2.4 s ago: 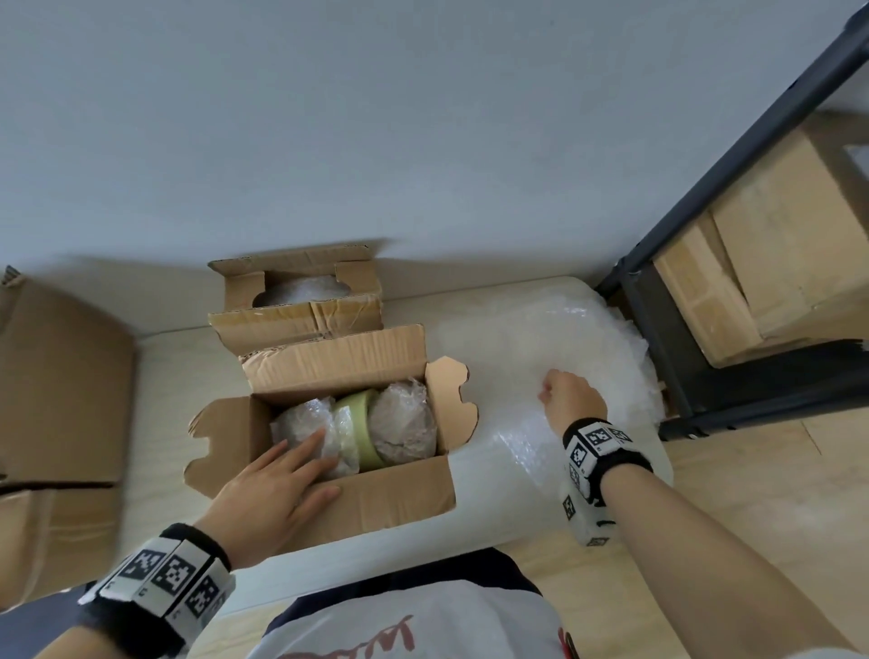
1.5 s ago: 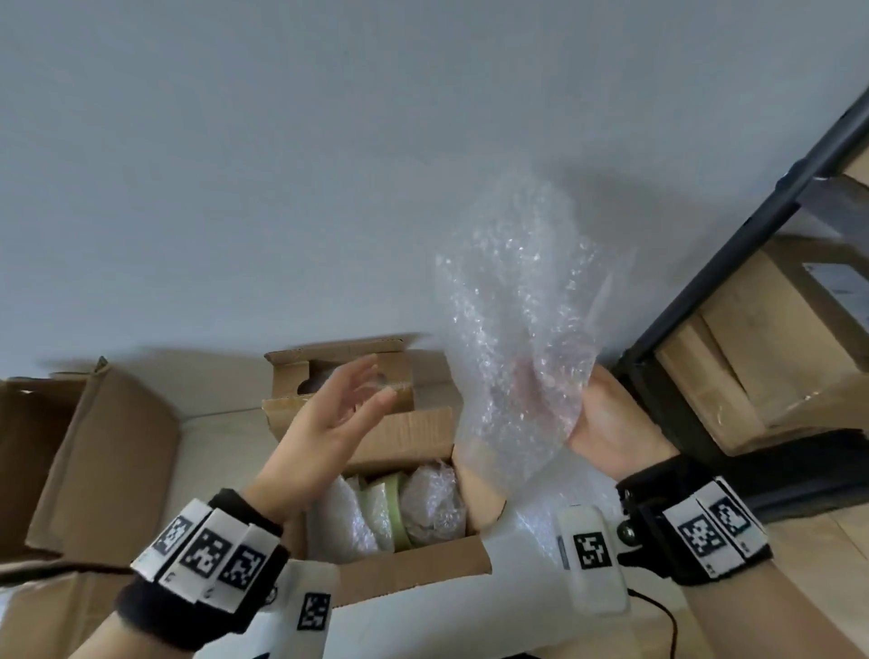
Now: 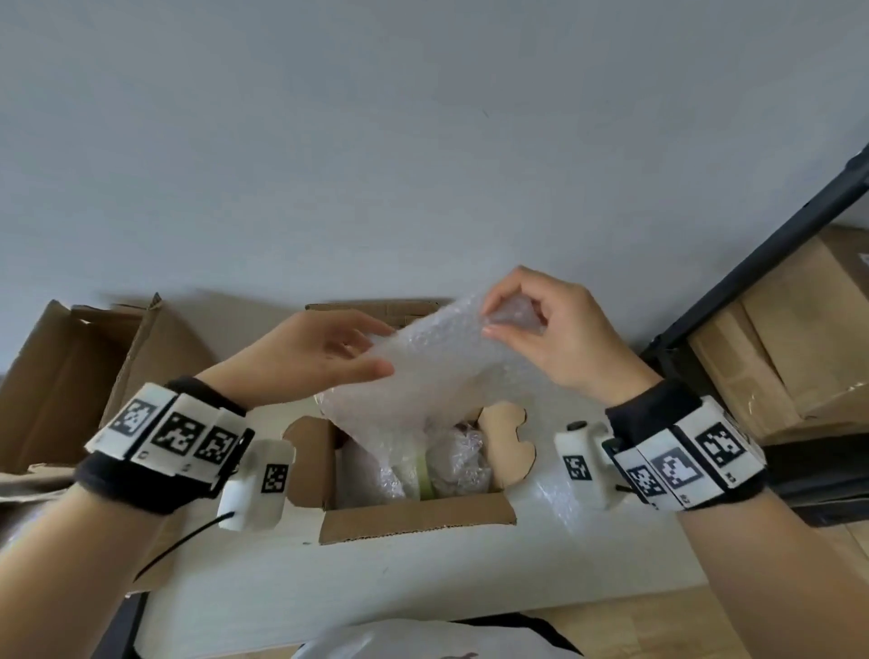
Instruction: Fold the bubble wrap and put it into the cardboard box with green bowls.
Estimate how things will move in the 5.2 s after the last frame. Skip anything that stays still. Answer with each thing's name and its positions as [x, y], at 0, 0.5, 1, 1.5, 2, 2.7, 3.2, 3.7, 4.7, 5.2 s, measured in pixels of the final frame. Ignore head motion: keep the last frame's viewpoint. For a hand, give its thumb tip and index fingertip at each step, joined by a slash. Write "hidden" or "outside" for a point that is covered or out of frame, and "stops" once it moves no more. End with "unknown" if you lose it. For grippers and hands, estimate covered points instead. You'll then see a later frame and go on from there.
clear bubble wrap sheet: [428, 374] [400, 356] [435, 396] [440, 446] [432, 456] [437, 459] [443, 468] stops
clear bubble wrap sheet: hidden hidden hidden hidden hidden hidden hidden [602, 465] [481, 304] [410, 354]
left hand: [391, 363]/[396, 337] [364, 315]/[390, 318] [408, 397]/[416, 383] [399, 482]/[429, 458] [424, 488]/[427, 477] [425, 498]/[433, 476] [405, 511]/[390, 467] [409, 507]/[403, 466] [429, 353]/[439, 352] [356, 381]/[359, 366]
right hand: [483, 330]/[484, 309] [426, 394]/[414, 368] [466, 398]/[459, 348] [485, 468]/[472, 471] [470, 459]/[460, 438] [478, 468]/[469, 474] [592, 459]/[621, 416] [614, 458]/[616, 453] [532, 344]/[501, 324] [478, 348]/[459, 343]

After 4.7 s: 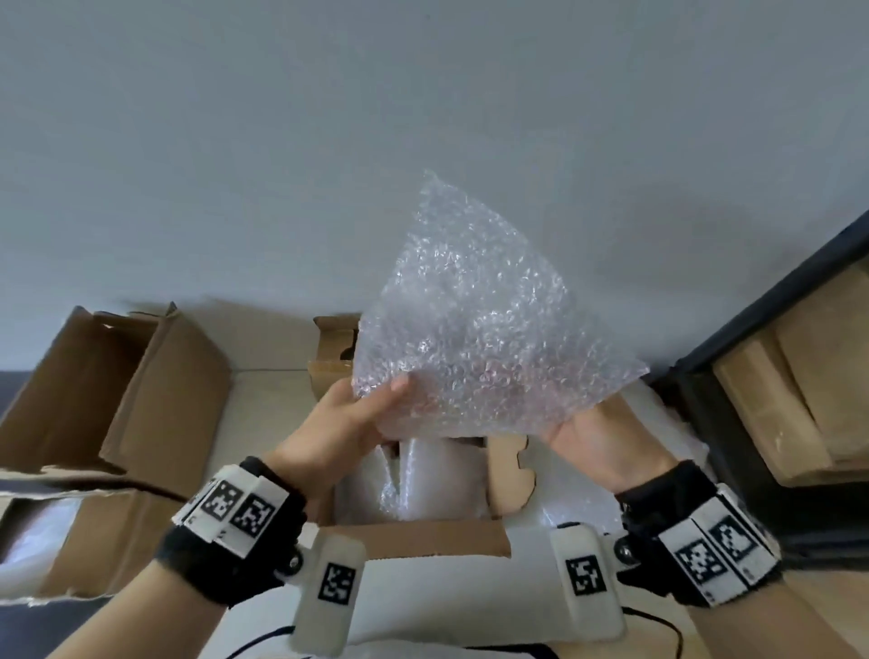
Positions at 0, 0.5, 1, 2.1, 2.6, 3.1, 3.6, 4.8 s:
clear bubble wrap sheet: [475, 333] [401, 380] [372, 402] [333, 453] [348, 472] [369, 476] stops
left hand: [418, 383]/[433, 379] [347, 405]/[353, 388] [303, 380]/[315, 399] [307, 398]/[338, 422] [321, 462]/[330, 429] [363, 502]/[387, 472] [364, 502]/[391, 493] [375, 508]/[399, 478]
right hand: [526, 379]/[497, 353] [471, 377]/[456, 369] [445, 379]/[423, 366] [346, 470]/[338, 452] [379, 477]/[361, 470] [426, 448]/[419, 446] [435, 483]/[405, 455] [593, 501]/[609, 477]

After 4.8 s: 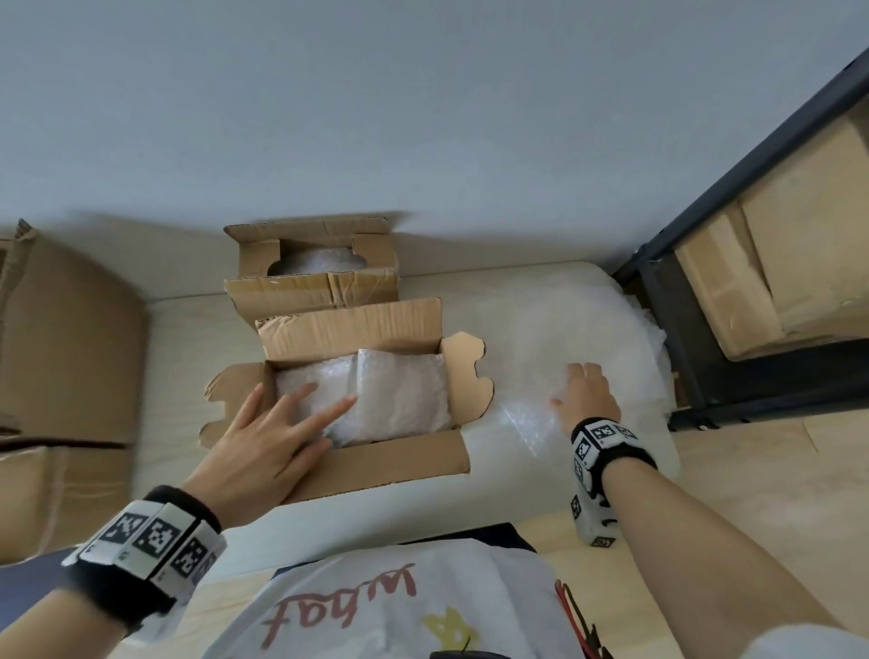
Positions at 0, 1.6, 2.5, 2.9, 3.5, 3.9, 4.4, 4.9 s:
clear bubble wrap sheet: [563, 387] [437, 297] [339, 373] [343, 395] [362, 399] [366, 397] [355, 404] [350, 401]
left hand: [324, 435]/[350, 399] [278, 291]/[285, 280] [226, 417]/[238, 420] [200, 427]/[241, 429] [315, 437]/[324, 373] [303, 424]/[330, 361] [298, 456]/[277, 469] [311, 451]/[313, 464]
right hand: [555, 395]/[570, 370] [549, 191]/[490, 208] [461, 391]/[442, 379] [471, 390]/[448, 390] [433, 417]/[406, 358] [435, 390]/[415, 352] [459, 403]/[458, 420] [457, 418]/[415, 433]

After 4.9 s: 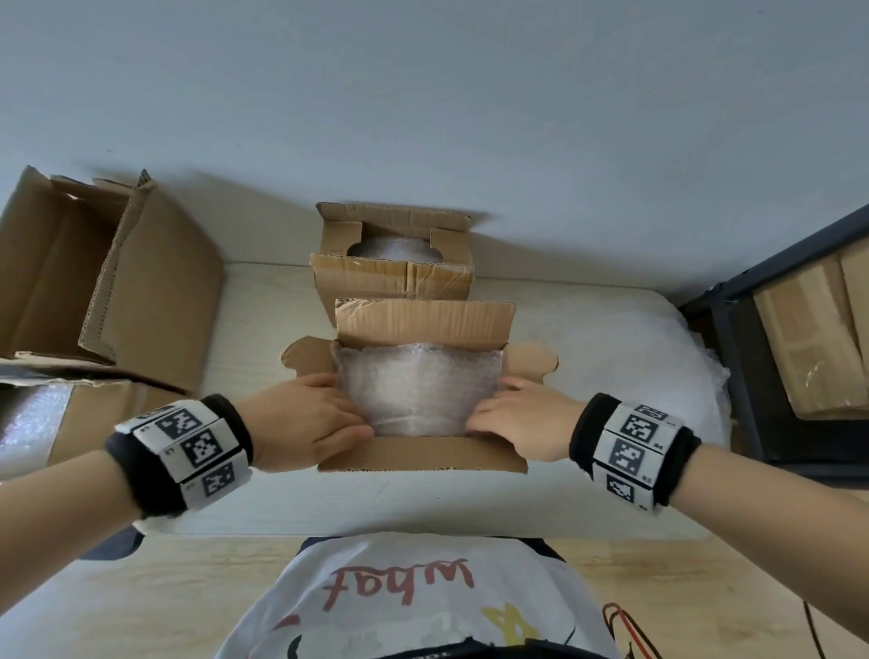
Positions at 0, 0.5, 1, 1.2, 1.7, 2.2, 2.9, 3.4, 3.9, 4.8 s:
cardboard box with green bowls: [421, 390] [421, 390] [421, 390] [421, 390] [420, 384] [422, 387] [422, 376] [421, 388] [425, 388] [481, 354]
left hand: [372, 431]/[364, 444] [346, 396]/[380, 361] [363, 422]/[418, 409] [360, 414]/[400, 402] [275, 429]/[309, 381] [336, 475]/[342, 384] [354, 428]/[314, 315] [351, 424]/[347, 362] [347, 416]/[350, 372] [406, 378]/[407, 327]
right hand: [510, 425]/[464, 433] [488, 411]/[460, 356] [488, 415]/[423, 405] [496, 400]/[437, 381] [556, 421]/[524, 373] [538, 435]/[504, 376] [493, 423]/[528, 322] [496, 420]/[499, 362] [488, 397]/[500, 362] [522, 377]/[549, 322]

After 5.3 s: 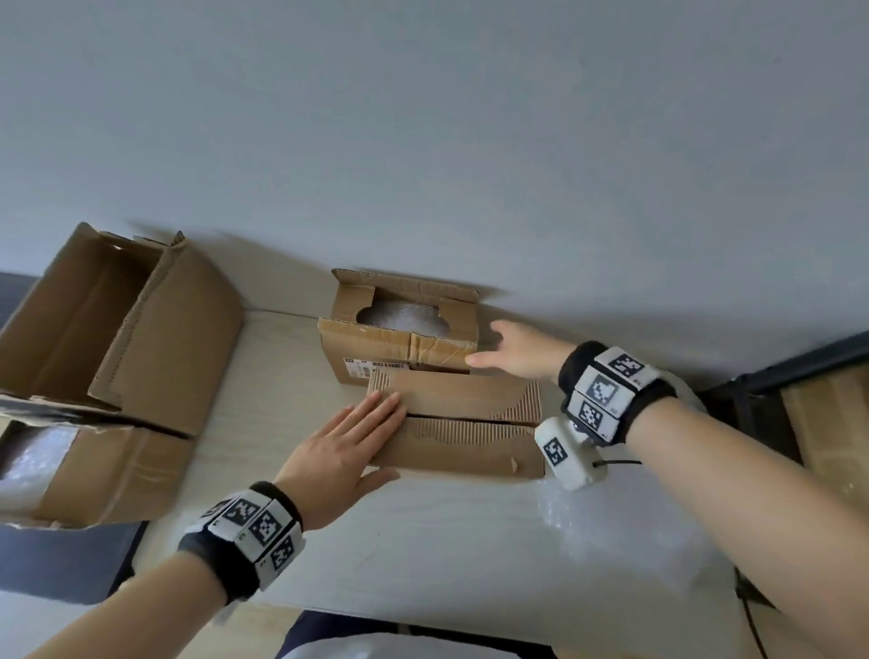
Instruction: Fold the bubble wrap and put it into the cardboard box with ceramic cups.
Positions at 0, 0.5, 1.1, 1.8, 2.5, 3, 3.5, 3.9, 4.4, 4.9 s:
cardboard box with green bowls: [455, 425] [452, 424] [454, 422] [464, 399] [457, 342] stops
cardboard box with white label: [402, 330] [368, 327] [311, 323] [294, 333] stops
cardboard box with ceramic cup: [122, 326] [122, 326] [122, 326] [122, 326] [122, 326] [122, 326] [122, 326] [112, 328] outside outside
tan ceramic cup: hidden hidden hidden hidden hidden hidden [128, 345] [128, 345] outside outside
left hand: [398, 466]/[401, 406] [390, 465]/[395, 416] [387, 459]/[395, 410] [399, 427]/[408, 373] [399, 359]/[406, 312] [387, 357]/[402, 315] [10, 341]/outside [36, 343]/[27, 366] outside outside
right hand: [463, 358]/[493, 322] [452, 361]/[449, 326] [433, 340]/[378, 320] [506, 416]/[534, 363] [498, 377]/[511, 319] [497, 375]/[495, 327] [248, 342]/[248, 322] [125, 325]/[166, 333] [75, 272]/[68, 269] [128, 255]/[279, 173]

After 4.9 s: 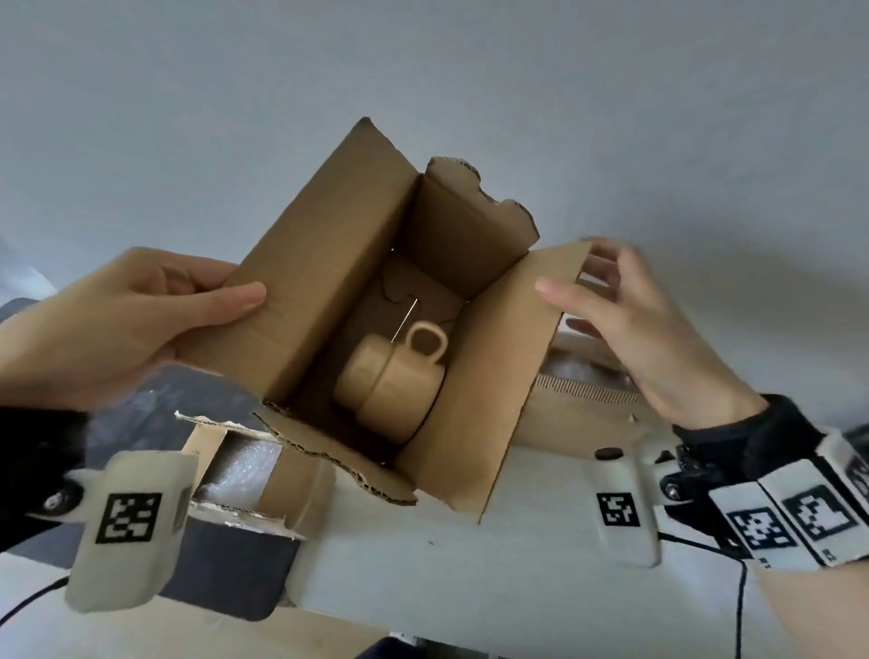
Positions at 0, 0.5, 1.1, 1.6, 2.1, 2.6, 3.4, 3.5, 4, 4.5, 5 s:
clear bubble wrap sheet: hidden hidden hidden hidden hidden hidden hidden hidden [783, 548] [770, 543] [861, 505]
cardboard box with ceramic cup: [394, 333] [605, 543] [625, 540] [648, 524] [663, 534] [643, 531] [635, 535] [644, 537] [671, 523] stops
tan ceramic cup: [390, 385] [584, 548] [634, 557] [645, 540] [645, 540] [610, 534] [608, 542] [614, 538] stops
left hand: [250, 297]/[275, 293] [538, 451]/[547, 468] [579, 462]/[569, 475] [577, 518]/[555, 511] [589, 581]/[534, 470] [575, 590]/[551, 448] [577, 590]/[535, 473] [583, 590]/[536, 479] [573, 583]/[527, 575] [563, 557]/[514, 554] [587, 525]/[585, 512]
right hand: [537, 281]/[564, 244] [740, 517]/[743, 547] [735, 583]/[730, 603] [726, 561]/[724, 545] [731, 560]/[716, 518] [597, 538]/[629, 500] [609, 525]/[614, 510] [665, 492]/[654, 481] [757, 573]/[763, 527] [783, 570]/[760, 557] outside

